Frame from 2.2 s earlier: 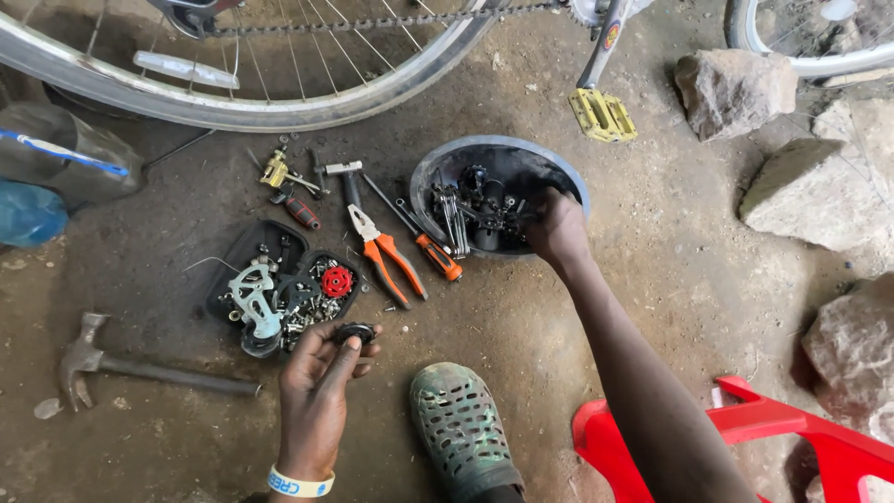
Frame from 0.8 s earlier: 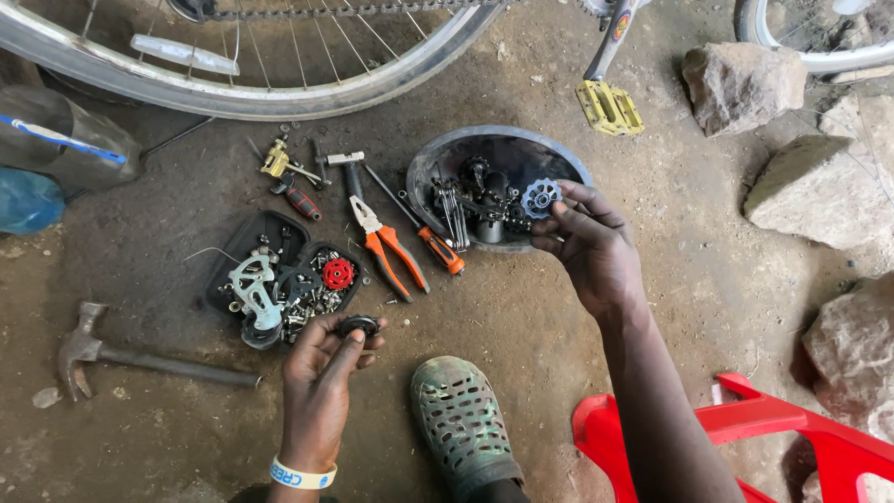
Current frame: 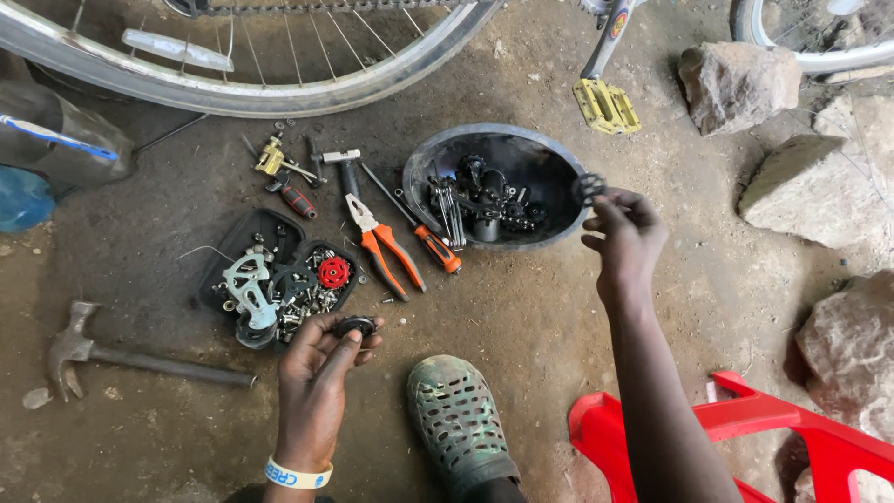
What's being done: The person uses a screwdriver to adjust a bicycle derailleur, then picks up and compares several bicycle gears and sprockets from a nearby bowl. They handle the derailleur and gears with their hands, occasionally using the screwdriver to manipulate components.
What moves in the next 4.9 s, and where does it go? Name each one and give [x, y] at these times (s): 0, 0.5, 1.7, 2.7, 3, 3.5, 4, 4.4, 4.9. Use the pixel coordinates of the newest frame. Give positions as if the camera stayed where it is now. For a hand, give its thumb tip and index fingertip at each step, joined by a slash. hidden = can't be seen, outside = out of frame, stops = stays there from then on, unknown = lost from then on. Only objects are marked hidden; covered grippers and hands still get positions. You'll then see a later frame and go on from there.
black pulley wheel: [353, 327] [354, 328] [364, 333] [369, 330] [371, 327] [369, 333] [375, 330] [380, 322] [379, 320]
gray perforated pulley wheel: [588, 189] hidden [528, 196] [530, 192] [531, 194] [518, 198] stops
left hand: [356, 333]/[361, 323] [358, 334]/[359, 322] [367, 339]/[367, 330] [371, 343]/[374, 322] [371, 344]/[374, 324] [375, 338]/[376, 324] [373, 340]/[369, 327] [375, 336]/[374, 328] [359, 327]/[369, 322]
right hand: [595, 201]/[602, 201] [546, 192]/[544, 178] [528, 195]/[533, 190] [531, 190]/[538, 181] [532, 197]/[536, 180] [419, 275]/[417, 261] [377, 339]/[377, 329] [383, 329]/[381, 326] [397, 312]/[382, 316]

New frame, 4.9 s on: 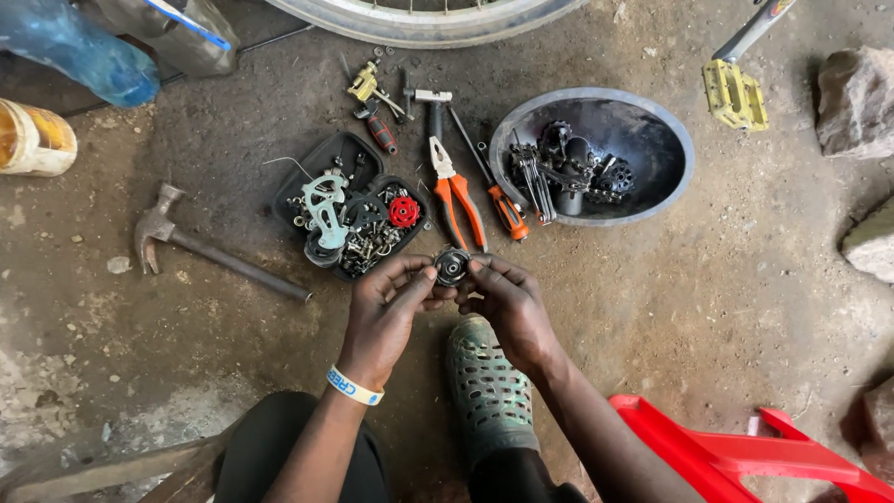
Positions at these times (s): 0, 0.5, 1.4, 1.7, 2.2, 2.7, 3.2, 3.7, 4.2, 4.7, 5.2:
black pulley wheel: [451, 267] [451, 265] [505, 252] [504, 247] [609, 238] [618, 245] [613, 239] [609, 234] stops
red pulley wheel: [404, 212] [404, 212] [404, 209] [417, 193] [542, 234] [557, 239] [559, 231] [556, 223] stops
left hand: [433, 268]/[442, 266] [433, 268]/[442, 266] [410, 222]/[390, 201] [435, 206]/[414, 180] [553, 265]/[548, 189] [569, 273]/[552, 193] [562, 266]/[543, 199] [558, 265]/[537, 197] [553, 261]/[533, 195] stops
right hand: [470, 263]/[451, 264] [469, 266]/[454, 266] [507, 253]/[503, 260] [507, 249]/[504, 256] [618, 243]/[612, 230] [626, 251]/[615, 237] [621, 248]/[612, 243] [617, 248]/[604, 248] [613, 242]/[592, 241] stops

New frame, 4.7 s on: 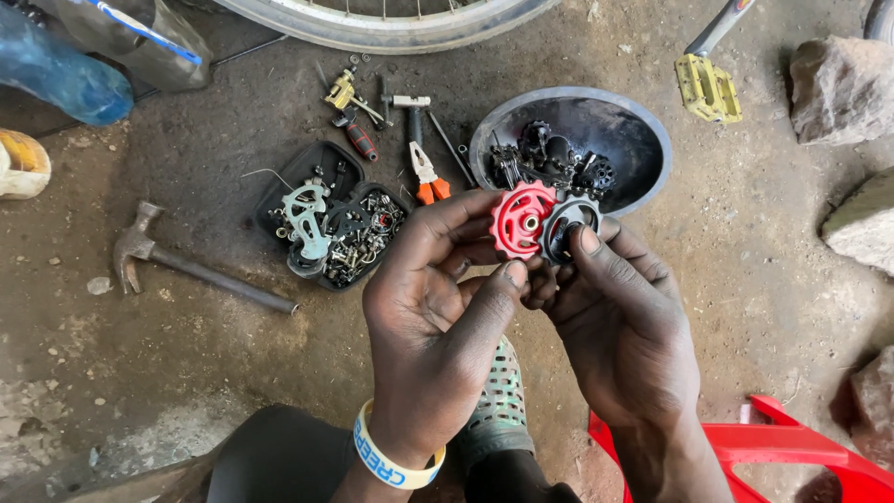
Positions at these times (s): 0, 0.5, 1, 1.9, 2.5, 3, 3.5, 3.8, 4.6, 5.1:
black pulley wheel: [570, 231] [571, 230] [568, 227] [545, 214] [613, 165] [601, 155] [588, 145] [581, 139] stops
gray perforated pulley wheel: [596, 173] [596, 173] [596, 173] [596, 173] hidden hidden hidden hidden hidden [552, 220]
red pulley wheel: [525, 221] [528, 220] [520, 218] [464, 227] [457, 232] [459, 235] [460, 233] [464, 234] [466, 235] [510, 254]
left hand: [519, 267]/[500, 199] [516, 267]/[501, 199] [509, 272]/[496, 198] [462, 236]/[459, 222] [453, 240]/[445, 226] [456, 241]/[446, 227] [457, 239]/[448, 227] [462, 239]/[453, 227] [467, 237]/[452, 224] [504, 259]/[517, 201]
right hand: [583, 240]/[563, 239] [586, 240]/[562, 237] [589, 240]/[566, 234] [521, 231]/[528, 237] [588, 160]/[594, 164] [574, 147]/[597, 155] [592, 147]/[600, 133] [629, 166]/[623, 164] [632, 174]/[637, 170] [581, 227]/[589, 210]

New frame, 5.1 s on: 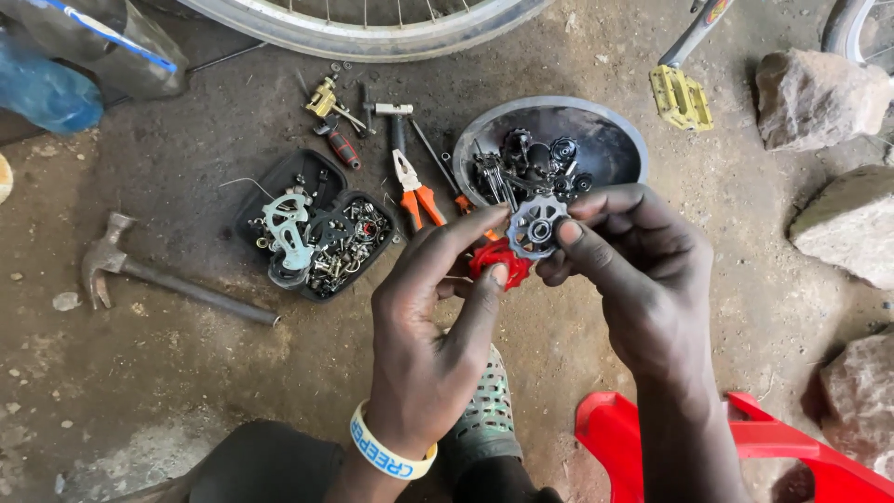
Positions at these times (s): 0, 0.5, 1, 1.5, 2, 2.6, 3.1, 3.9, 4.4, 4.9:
gray perforated pulley wheel: [538, 228] [541, 232] [532, 234] [525, 234] [523, 235] [520, 233] [521, 232] [522, 232] [517, 231] [535, 259]
red pulley wheel: [499, 263] [498, 258] [490, 256] [484, 254] [484, 253] [481, 252] [482, 252] [481, 251] [482, 253] [481, 260]
left hand: [493, 268]/[504, 210] [493, 262]/[511, 213] [489, 259]/[504, 208] [486, 257]/[499, 208] [486, 258]/[498, 210] [482, 259]/[490, 210] [482, 260]/[493, 208] [481, 258]/[494, 204] [480, 256]/[490, 198] [484, 261]/[509, 224]
right hand: [567, 235]/[575, 218] [569, 242]/[581, 226] [568, 247]/[570, 230] [553, 258]/[565, 232] [551, 258]/[561, 231] [553, 253]/[554, 225] [559, 250]/[556, 225] [558, 250]/[556, 223] [552, 252]/[556, 220] [566, 234]/[550, 226]

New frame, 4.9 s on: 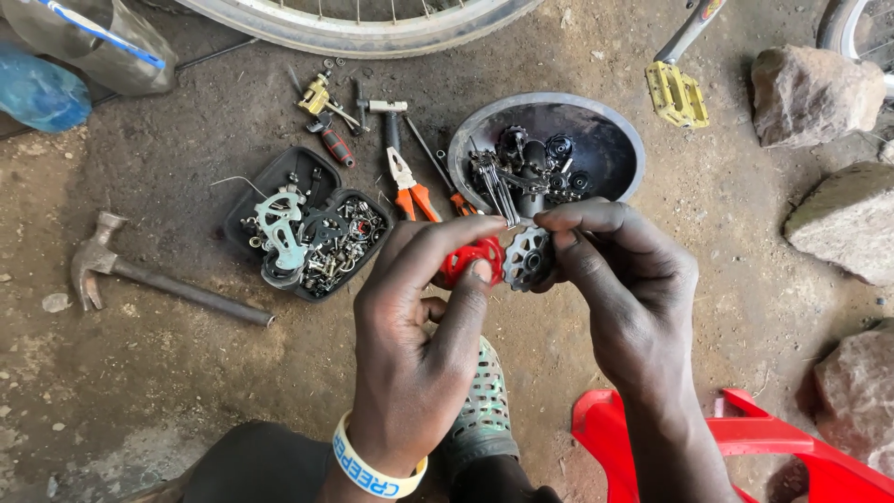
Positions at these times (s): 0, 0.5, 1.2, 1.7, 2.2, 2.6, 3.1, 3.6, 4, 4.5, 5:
gray perforated pulley wheel: [529, 258] [529, 262] [522, 253] [514, 250] [526, 241] [528, 258] hidden hidden hidden hidden hidden
red pulley wheel: [474, 261] [485, 260] [463, 271] [431, 280] [441, 273] [443, 261] [452, 269] [585, 183] [572, 172] stops
left hand: [477, 262]/[502, 224] [545, 307]/[514, 222] [531, 284]/[502, 232] [525, 280]/[488, 226] [514, 277]/[490, 224] [453, 269]/[463, 215] [460, 279]/[455, 227] [287, 244]/[237, 234] [307, 253]/[258, 246] [312, 252]/[259, 248] [310, 246]/[266, 236]
right hand: [561, 234]/[544, 225] [561, 239]/[560, 218] [547, 245]/[550, 222] [528, 249]/[526, 213] [528, 244]/[537, 204] [533, 227]/[521, 234] [476, 269]/[475, 273] [589, 185]/[589, 184] [595, 166]/[604, 173] [456, 267]/[451, 254] [334, 312]/[340, 279]

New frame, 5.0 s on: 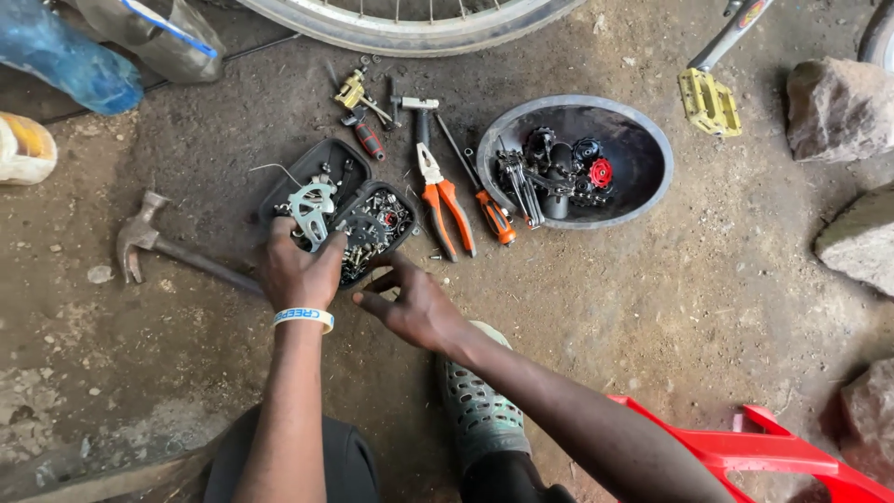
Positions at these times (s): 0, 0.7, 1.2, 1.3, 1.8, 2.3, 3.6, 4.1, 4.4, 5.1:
gray perforated pulley wheel: hidden hidden hidden hidden [648, 290] [647, 331] [659, 338] [655, 334] stops
silver rear derailleur: [313, 214] [364, 228] [536, 250] [545, 256] [510, 212] [513, 231] [524, 227] [517, 224] [514, 224] [509, 227]
left hand: [341, 234]/[299, 222] [345, 244]/[353, 226] [522, 262]/[513, 241] [540, 268]/[557, 232] [484, 228]/[478, 175] [482, 250]/[444, 164] [537, 285]/[503, 188] [525, 274]/[505, 195] [530, 284]/[497, 192] [519, 294]/[445, 171]
right hand: [361, 298]/[367, 267] [406, 219]/[402, 224] [533, 178]/[526, 196] [530, 188]/[520, 201] [598, 256]/[603, 238] [596, 304]/[614, 250] [598, 310]/[631, 259] [589, 307]/[623, 253] [586, 306]/[629, 251] [582, 305]/[621, 263]

